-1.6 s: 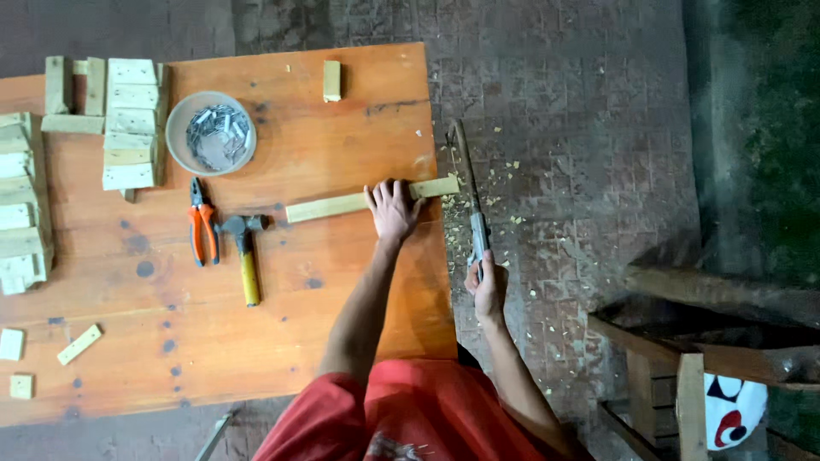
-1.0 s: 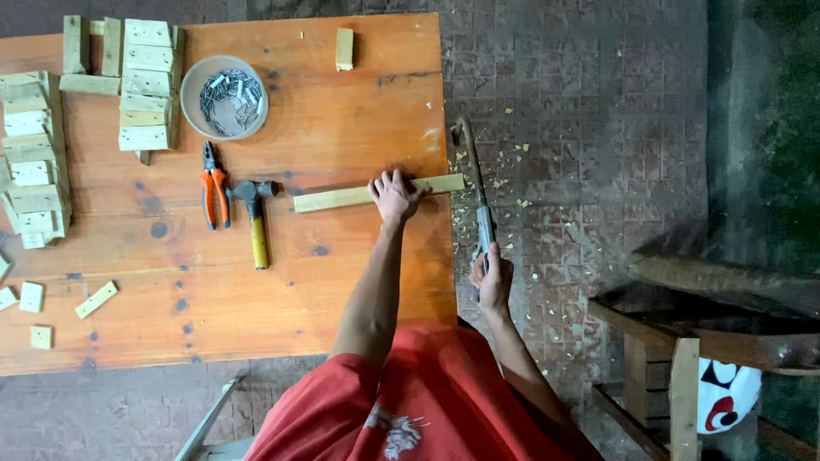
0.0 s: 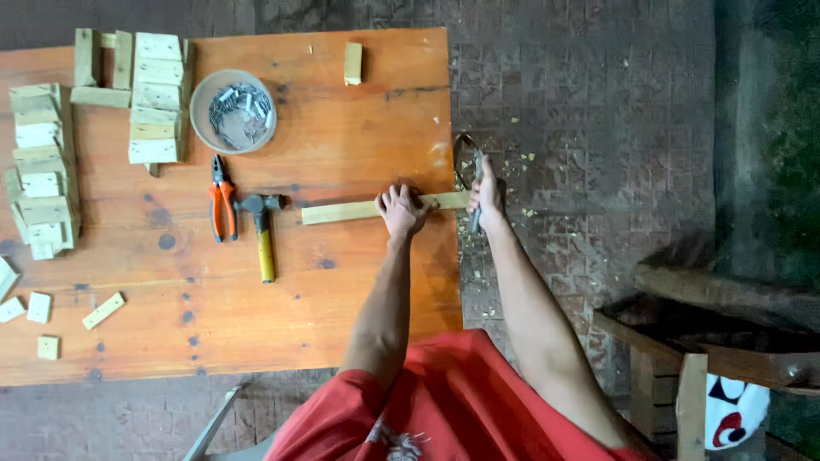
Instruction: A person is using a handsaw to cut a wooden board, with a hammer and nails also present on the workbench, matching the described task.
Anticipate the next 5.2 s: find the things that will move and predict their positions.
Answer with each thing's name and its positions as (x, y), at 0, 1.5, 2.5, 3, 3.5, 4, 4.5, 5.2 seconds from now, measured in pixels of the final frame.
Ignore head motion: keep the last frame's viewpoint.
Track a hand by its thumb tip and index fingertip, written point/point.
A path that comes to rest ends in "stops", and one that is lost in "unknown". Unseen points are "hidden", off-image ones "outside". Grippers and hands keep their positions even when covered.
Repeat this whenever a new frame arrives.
metal hacksaw: (477, 169) (484, 190) (489, 172) (485, 198) (492, 206) (488, 214) (484, 176) (484, 175)
right hand: (484, 153)/(475, 188) (471, 215)/(474, 240) (475, 181)/(485, 202) (469, 238)/(473, 257) (504, 241)/(483, 270) (496, 268)/(477, 302) (490, 218)/(472, 245) (489, 220)/(470, 247)

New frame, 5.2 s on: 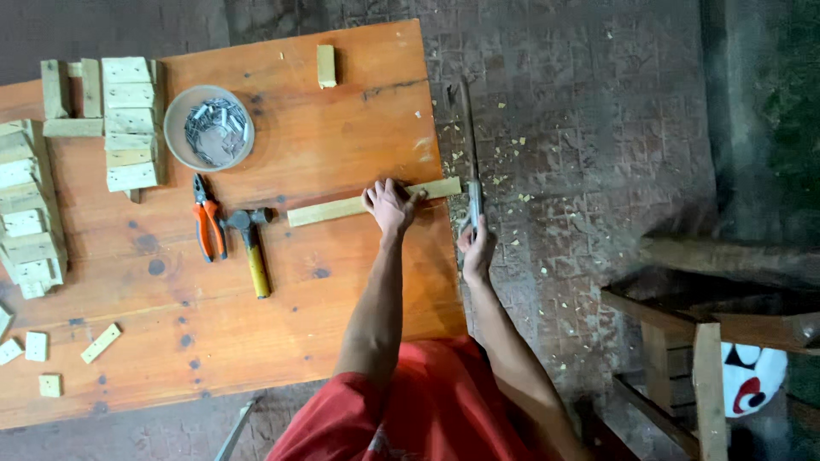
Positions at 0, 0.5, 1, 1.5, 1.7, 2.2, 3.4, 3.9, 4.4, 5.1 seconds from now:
metal hacksaw: (473, 166) (477, 164) (477, 209) (482, 228) (480, 171) (481, 196) (476, 165) (480, 186) (487, 209) (473, 156)
long wooden board: (374, 202) (374, 198) (374, 197) (375, 194) (374, 196) (375, 193) (374, 187) stops
left hand: (421, 196)/(399, 190) (421, 192)/(399, 186) (420, 189)/(400, 183) (421, 189)/(401, 183) (421, 190)/(400, 185) (421, 188)/(400, 181) (421, 182)/(399, 175) (420, 179)/(398, 170) stops
right hand: (483, 212)/(466, 241) (488, 198)/(466, 212) (483, 268)/(475, 293) (490, 295)/(480, 327) (493, 213)/(476, 236) (465, 261)/(473, 255) (490, 207)/(474, 240) (492, 239)/(480, 261) (499, 269)/(486, 302) (465, 214)/(468, 206)

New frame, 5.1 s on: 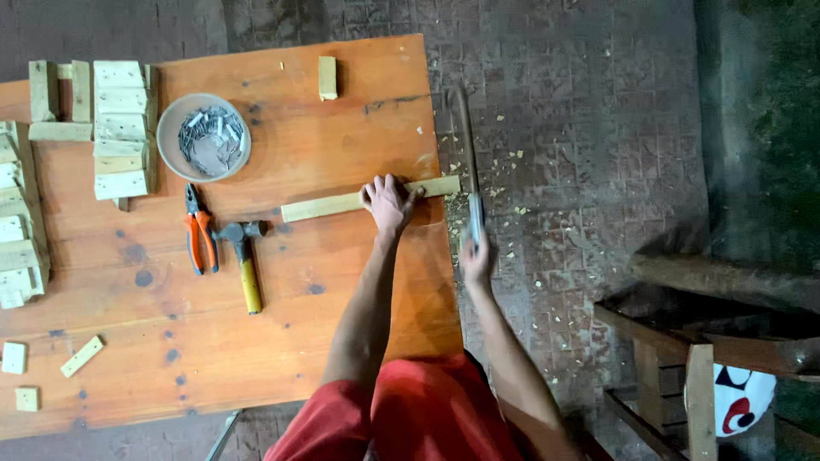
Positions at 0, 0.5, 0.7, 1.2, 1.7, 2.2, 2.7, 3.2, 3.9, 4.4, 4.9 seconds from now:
metal hacksaw: (473, 178) (475, 206) (472, 155) (477, 172) (483, 195) (468, 200) (485, 210) (471, 243) (460, 189) (460, 189) (465, 201)
long wooden board: (370, 199) (370, 199) (372, 198) (372, 204) (376, 206) (368, 221) stops
left hand: (417, 194)/(397, 186) (417, 196)/(395, 187) (420, 194)/(397, 185) (416, 197)/(392, 187) (423, 206)/(406, 198) (421, 204)/(398, 206) (421, 214)/(402, 210) (417, 214)/(397, 209) (417, 212)/(396, 206) (418, 214)/(396, 206) (418, 206)/(394, 202)
right hand: (463, 236)/(466, 228) (477, 261)/(467, 277) (478, 185)/(466, 210) (486, 218)/(469, 231) (493, 235)/(471, 268) (483, 239)/(468, 275) (508, 240)/(486, 275) (481, 285)/(468, 323) (447, 206)/(456, 219) (451, 187)/(455, 204) (452, 205)/(458, 229)

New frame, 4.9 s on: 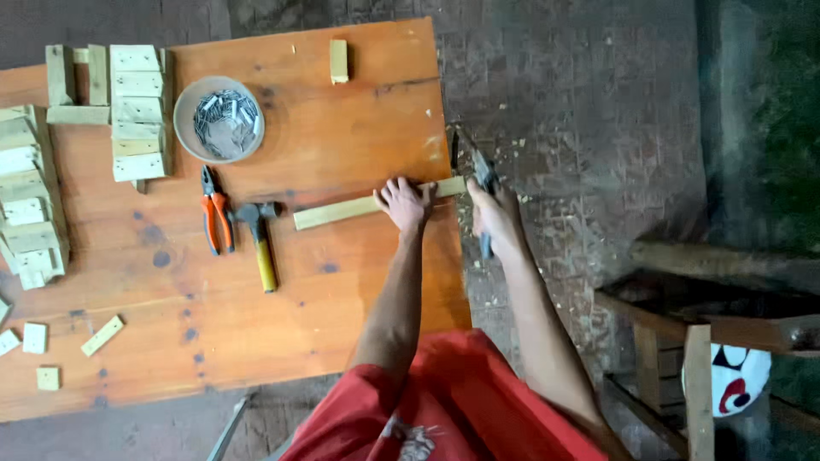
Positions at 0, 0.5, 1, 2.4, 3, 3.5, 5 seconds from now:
metal hacksaw: (483, 177) (470, 156) (478, 178) (488, 161) (497, 190) (486, 208) (499, 206)
long wooden board: (379, 202) (377, 197) (378, 199) (379, 199) (379, 201) (380, 201) (382, 176)
left hand: (431, 187)/(408, 184) (428, 186)/(403, 175) (428, 191)/(406, 183) (433, 200)/(411, 185) (433, 197)/(412, 178) (431, 197)/(422, 186) (429, 176)/(422, 158)
right hand: (470, 180)/(475, 204) (461, 152)/(467, 171) (465, 194)/(468, 211) (502, 158)/(494, 189) (505, 210)/(491, 246) (495, 251)/(484, 275) (507, 251)/(497, 292)

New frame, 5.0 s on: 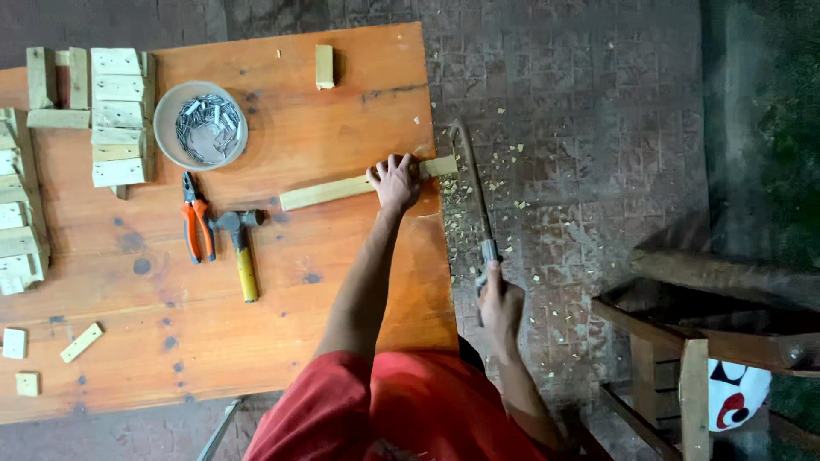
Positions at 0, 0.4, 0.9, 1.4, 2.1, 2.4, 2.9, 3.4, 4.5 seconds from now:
metal hacksaw: (484, 218) (478, 182) (480, 217) (471, 147) (474, 146) (478, 200) (477, 202) (478, 164) (466, 135)
right hand: (491, 265)/(481, 307) (481, 211)/(466, 242) (486, 268)/(473, 307) (472, 172)/(459, 205) (473, 179)/(456, 206) (483, 240)/(469, 281) (480, 251)/(468, 280) (464, 202)/(459, 215) (468, 161)/(454, 190)

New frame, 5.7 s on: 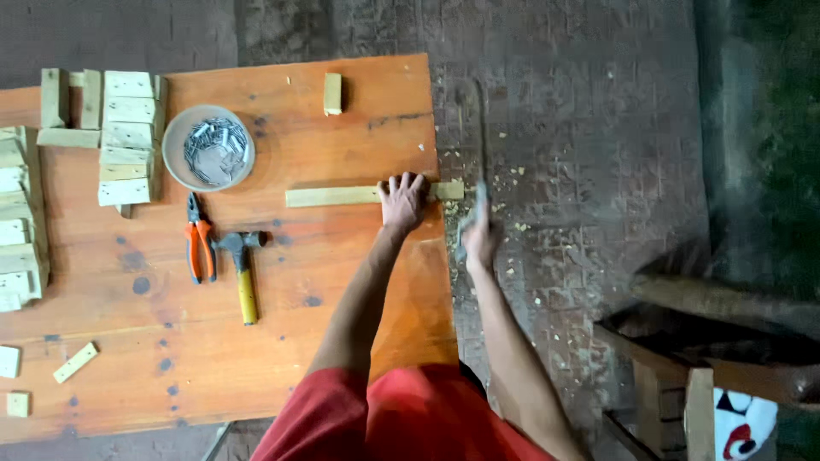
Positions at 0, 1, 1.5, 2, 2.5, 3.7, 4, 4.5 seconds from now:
metal hacksaw: (482, 173) (475, 244) (502, 230) (490, 239) (486, 220) (481, 215) (476, 191) (474, 180)
left hand: (423, 203)/(421, 183) (422, 193)/(415, 166) (422, 198)/(411, 186) (422, 201)/(412, 192) (420, 211)/(417, 187) stops
right hand: (484, 183)/(463, 217) (486, 283)/(480, 326) (513, 274)/(498, 306) (501, 283)/(487, 320) (494, 250)/(477, 280) (484, 231)/(466, 259) (479, 223)/(468, 250) (477, 210)/(467, 239)

